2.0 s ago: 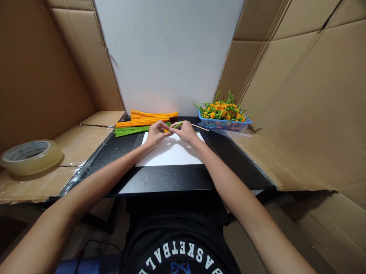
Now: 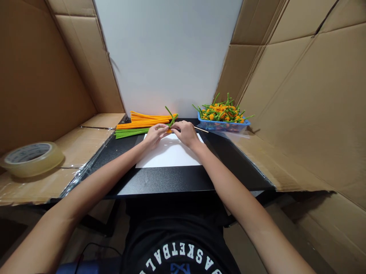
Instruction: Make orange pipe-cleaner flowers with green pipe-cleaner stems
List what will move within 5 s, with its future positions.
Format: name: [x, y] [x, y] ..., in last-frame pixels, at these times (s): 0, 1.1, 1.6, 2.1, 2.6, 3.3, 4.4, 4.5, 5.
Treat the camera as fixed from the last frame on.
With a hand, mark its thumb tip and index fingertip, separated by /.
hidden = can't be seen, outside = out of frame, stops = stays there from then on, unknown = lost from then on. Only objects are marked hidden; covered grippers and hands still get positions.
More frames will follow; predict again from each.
left hand: [170, 127]/[166, 127] [173, 131]/[170, 127] [170, 131]/[169, 126] [173, 130]/[169, 127] [171, 128]/[167, 129] [173, 129]/[170, 130] [172, 128]/[168, 129] [174, 129]/[170, 128] [174, 136]/[175, 135]
right hand: [172, 129]/[169, 129] [174, 129]/[172, 126] [173, 129]/[170, 128] [172, 131]/[170, 131] [170, 131]/[169, 133] [172, 131]/[174, 131] [172, 130]/[172, 129] [173, 129]/[174, 127] [177, 128]/[177, 125]

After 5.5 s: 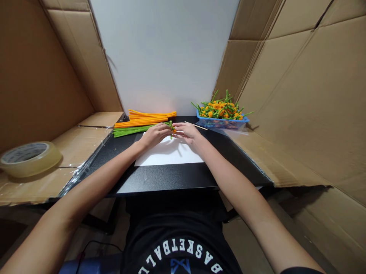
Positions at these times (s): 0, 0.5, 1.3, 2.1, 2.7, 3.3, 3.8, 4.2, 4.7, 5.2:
left hand: [172, 135]/[175, 135] [170, 133]/[172, 132] [172, 128]/[168, 129] [172, 125]/[169, 126] [170, 122]/[169, 125] [172, 122]/[168, 129] [168, 126]/[167, 132] [166, 128]/[167, 134] [171, 125]/[169, 126] [170, 125]/[166, 126]
right hand: [174, 129]/[173, 125] [175, 129]/[172, 124] [169, 129]/[167, 125] [169, 123]/[171, 123] [167, 121]/[170, 122] [168, 121]/[171, 121] [167, 126]/[171, 125] [168, 128]/[170, 127] [169, 125]/[170, 126] [172, 122]/[174, 120]

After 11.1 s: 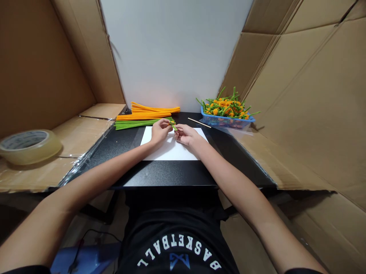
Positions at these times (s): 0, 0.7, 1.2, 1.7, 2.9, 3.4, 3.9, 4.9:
right hand: [173, 127]/[176, 126] [175, 122]/[175, 124] [175, 121]/[177, 121] [177, 123]/[176, 124] [176, 124]/[176, 124] [174, 122]/[176, 122] [174, 123]/[176, 123] [176, 120]/[178, 120]

